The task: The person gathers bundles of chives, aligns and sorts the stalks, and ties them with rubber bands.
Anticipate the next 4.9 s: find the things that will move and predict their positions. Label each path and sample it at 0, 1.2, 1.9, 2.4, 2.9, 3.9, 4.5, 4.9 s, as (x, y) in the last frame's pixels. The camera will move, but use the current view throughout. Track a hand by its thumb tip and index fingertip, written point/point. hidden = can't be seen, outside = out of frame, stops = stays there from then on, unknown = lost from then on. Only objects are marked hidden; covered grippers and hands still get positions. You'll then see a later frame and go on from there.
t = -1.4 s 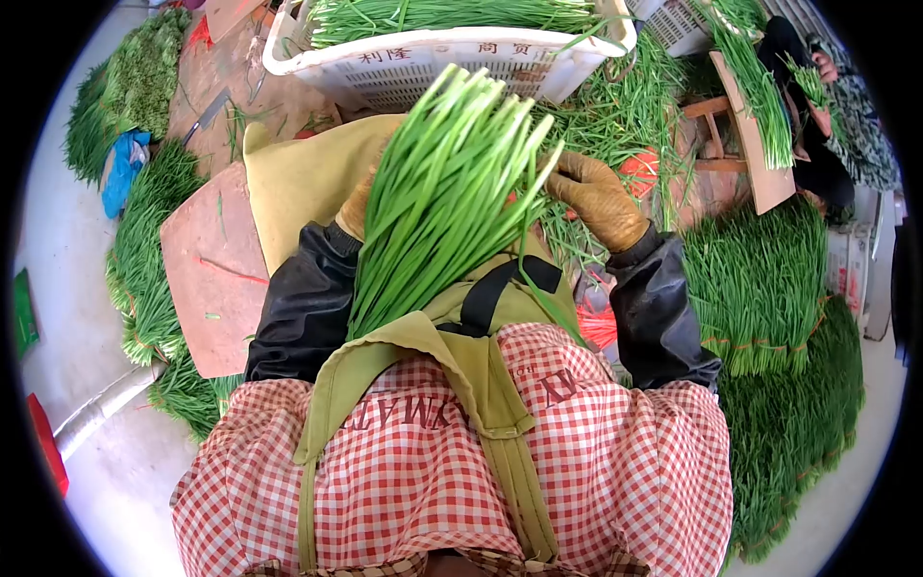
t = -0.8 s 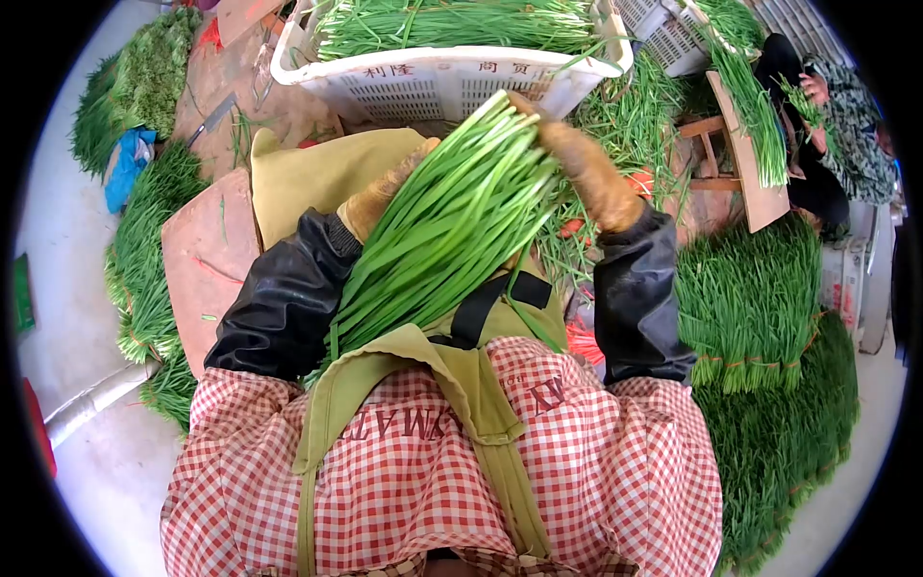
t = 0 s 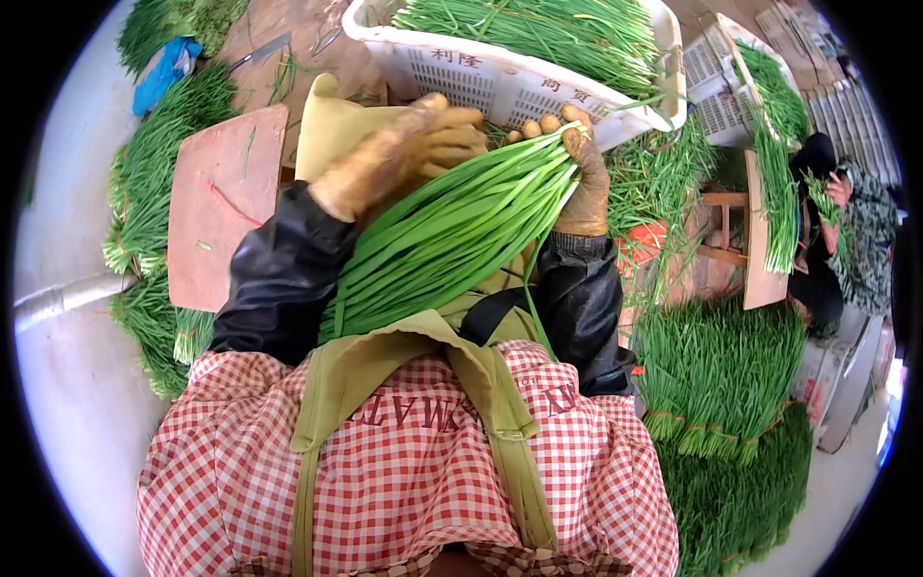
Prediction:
bunch of green chives: (450, 231) (153, 307) (194, 274) (211, 296) (184, 310) (193, 231) (256, 160) (256, 160)
white plastic crate of chives: (519, 61) (519, 61) (519, 61) (519, 61) (519, 61) (519, 61) (536, 9) outside
left hand: (453, 119)/(484, 135) (135, 260)/(158, 206) (177, 247)/(215, 200) (220, 235)/(233, 220) (196, 322)/(206, 281) (215, 251)/(197, 240) (319, 29)/(308, 7) (592, 50)/(589, 3)
right hand: (576, 135)/(572, 109) (171, 160)/(184, 165) (186, 185)/(194, 189) (157, 203)/(139, 187) (271, 61)/(293, 47) (252, 245)/(256, 225) (659, 65)/(653, 73) (656, 67)/(656, 75)

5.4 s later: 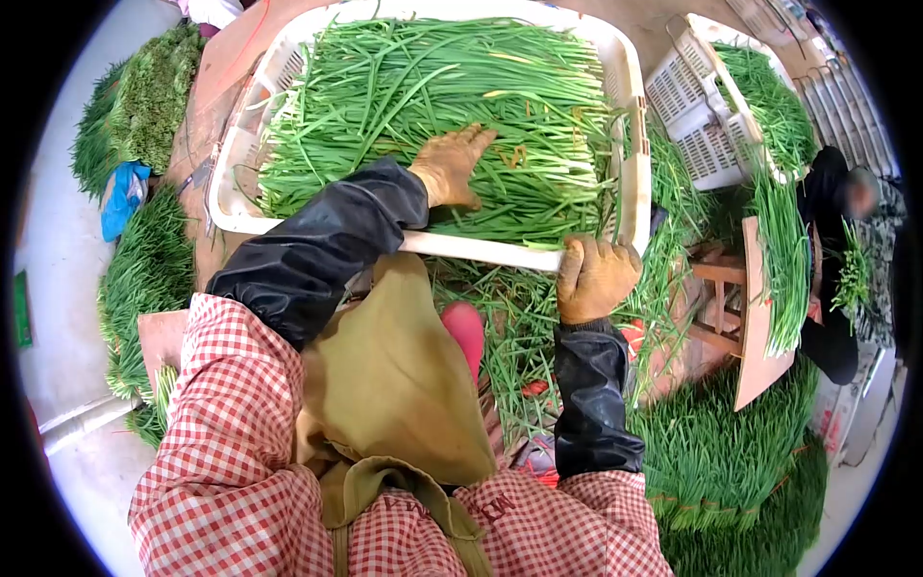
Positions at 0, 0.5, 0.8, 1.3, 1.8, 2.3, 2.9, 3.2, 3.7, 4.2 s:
bunch of green chives: hidden (467, 120) (459, 106) (481, 122) (474, 124) (496, 157) (363, 164) (456, 161) (888, 356) (517, 575)
white plastic crate of chives: (433, 133) (394, 142) (360, 135) (350, 136) (350, 136) (350, 136) (350, 136) (361, 138) (338, 201) (302, 369)
left hand: (472, 200)/(491, 133) (451, 150)/(440, 115) (424, 133)/(427, 119) (434, 140)/(437, 120) (440, 158)/(447, 122) (487, 208)/(467, 78) (404, 202)/(396, 142) (416, 217)/(385, 137) (308, 239)/(291, 186) (431, 403)/(516, 430)
right hand: (572, 243)/(573, 241) (570, 242)/(577, 237) (621, 170)/(608, 168) (549, 192)/(563, 190) (563, 125)/(574, 121) (587, 73)/(557, 68) (334, 169)/(353, 92) (485, 74)/(507, 68) unknown

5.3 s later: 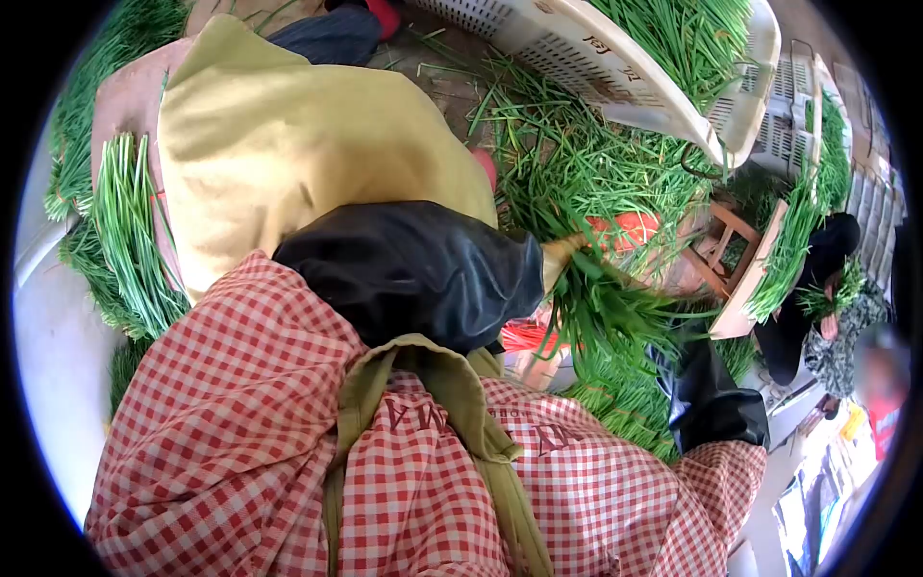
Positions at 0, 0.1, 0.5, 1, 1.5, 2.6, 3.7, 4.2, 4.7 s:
bunch of green chives: (591, 281) (595, 279) (617, 221) (563, 264) (519, 182) (473, 152) (414, 207) (413, 240) (389, 187)
left hand: (606, 238)/(613, 265) (619, 243)/(624, 272) (657, 190)/(653, 221) (556, 266)/(570, 249) (452, 281)/(476, 240) (390, 204)/(430, 163) (245, 267)/(303, 238) (251, 268)/(265, 220) (234, 230)/(239, 174)
right hand: (630, 246)/(612, 252) (638, 228)/(620, 236) (628, 204)/(604, 212) (613, 290)/(576, 275) (639, 193)/(628, 168) (632, 190)/(627, 179) (642, 164)/(629, 157) (550, 247)/(541, 270) (648, 238)/(685, 217)

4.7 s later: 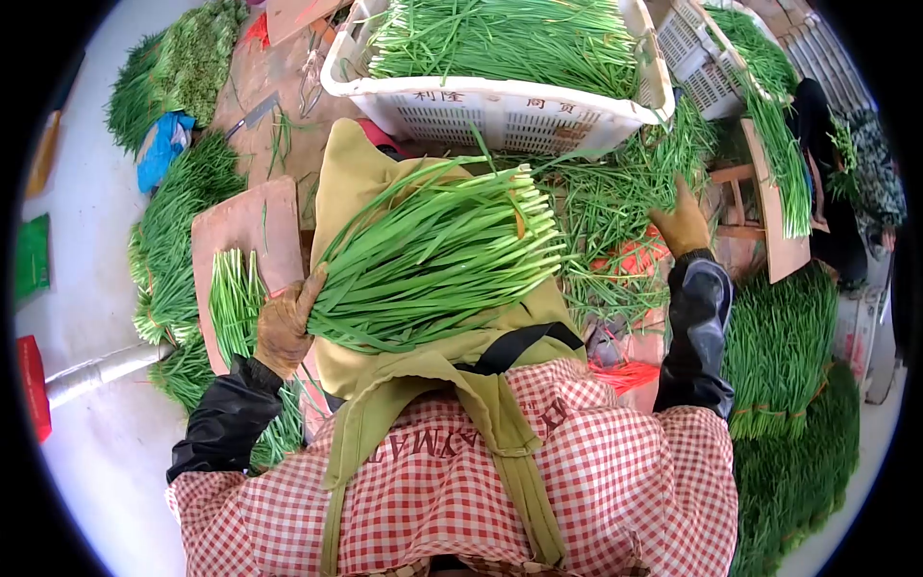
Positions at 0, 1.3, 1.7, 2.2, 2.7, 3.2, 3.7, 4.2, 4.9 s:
bunch of green chives: (430, 260) (434, 251) (429, 251) (438, 246) (429, 238) (507, 222) (441, 257) (442, 248) (427, 255)
left hand: (322, 316)/(320, 265) (323, 317)/(331, 260) (333, 315)/(332, 260) (347, 309)/(333, 253) (351, 323)/(327, 257) (386, 219)/(439, 169) (355, 346)/(357, 348) (365, 358)/(373, 345) (364, 367)/(376, 333)
right hand: (651, 220)/(669, 185) (605, 168)/(616, 172) (531, 175)/(539, 174) (508, 126)/(502, 140) (503, 141)/(492, 129) (585, 195)/(572, 189) (585, 244)/(583, 241) (572, 254)/(574, 236) (848, 389)/(877, 273)

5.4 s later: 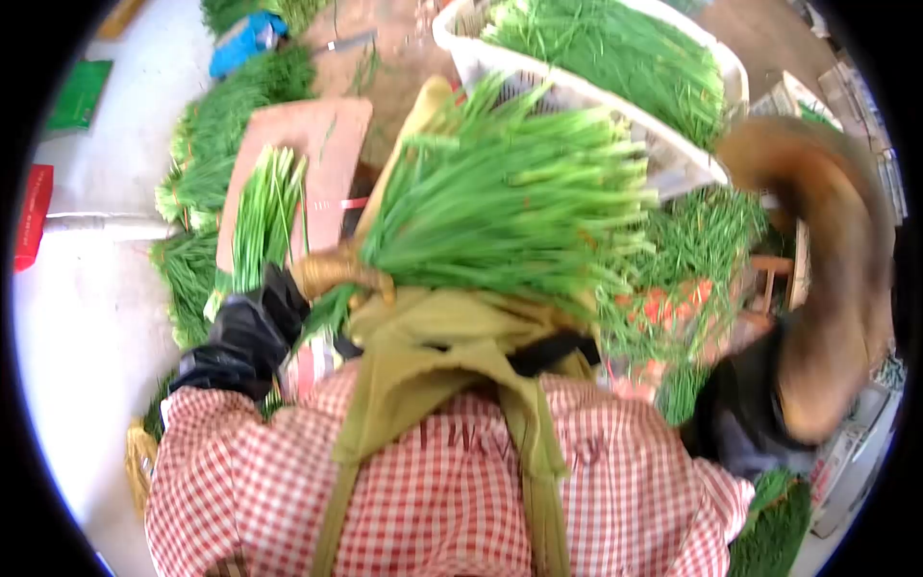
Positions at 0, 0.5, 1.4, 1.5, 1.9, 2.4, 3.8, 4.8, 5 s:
bunch of green chives: (490, 213) (472, 158) (480, 139) (479, 138) (471, 136) (454, 142) (471, 142) (472, 155) (478, 150)
left hand: (381, 289)/(400, 252) (391, 235)/(397, 193) (382, 212)/(400, 174) (382, 213)/(400, 176) (374, 201)/(390, 200) (384, 218)/(395, 191) (366, 207)/(383, 212) (388, 229)/(397, 211) (391, 226)/(399, 209)
right hand: (775, 166)/(757, 148) (601, 126)/(589, 121) (631, 122)/(616, 121) (657, 152)/(649, 153) (673, 182)/(665, 182) (555, 104)/(565, 105) (711, 237)/(712, 231) (640, 137)/(632, 140) (582, 132)/(586, 139)

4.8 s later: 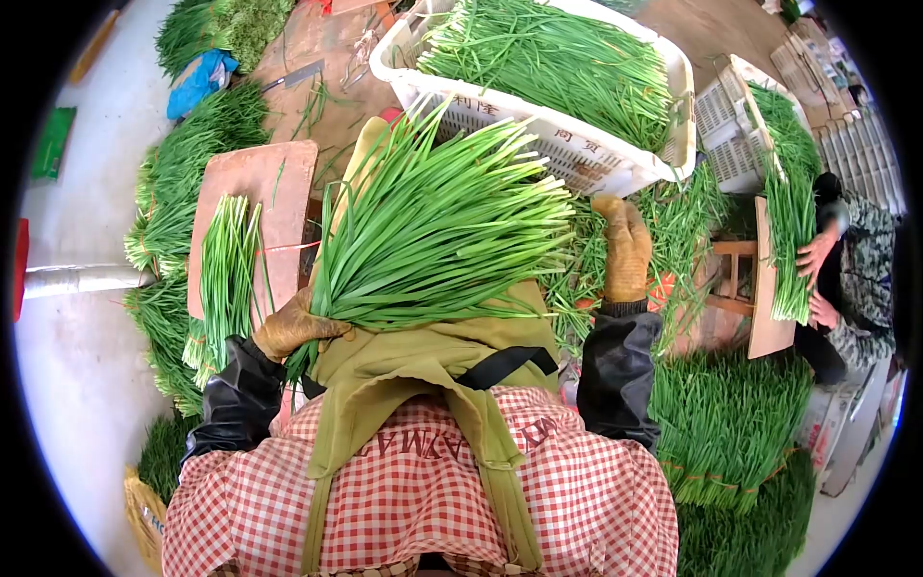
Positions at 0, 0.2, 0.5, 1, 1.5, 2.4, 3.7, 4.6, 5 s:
bunch of green chives: (425, 238) (431, 236) (431, 236) (414, 239) (433, 221) (438, 218) (429, 213) (422, 217) (462, 164)
left hand: (348, 330)/(355, 305) (350, 328)/(357, 304) (349, 328)/(356, 304) (356, 332)/(360, 295) (344, 326)/(354, 285) (335, 297)/(352, 295) (313, 294)/(325, 311) (329, 299)/(335, 313) (374, 164)/(415, 147)
right hand: (604, 205)/(596, 204) (541, 202)/(546, 205) (584, 204)/(591, 204) (493, 172)/(505, 164) (365, 362)/(367, 353) (585, 178)/(567, 166) (631, 238)/(635, 238) (562, 249)/(551, 250) (624, 340)/(625, 333)

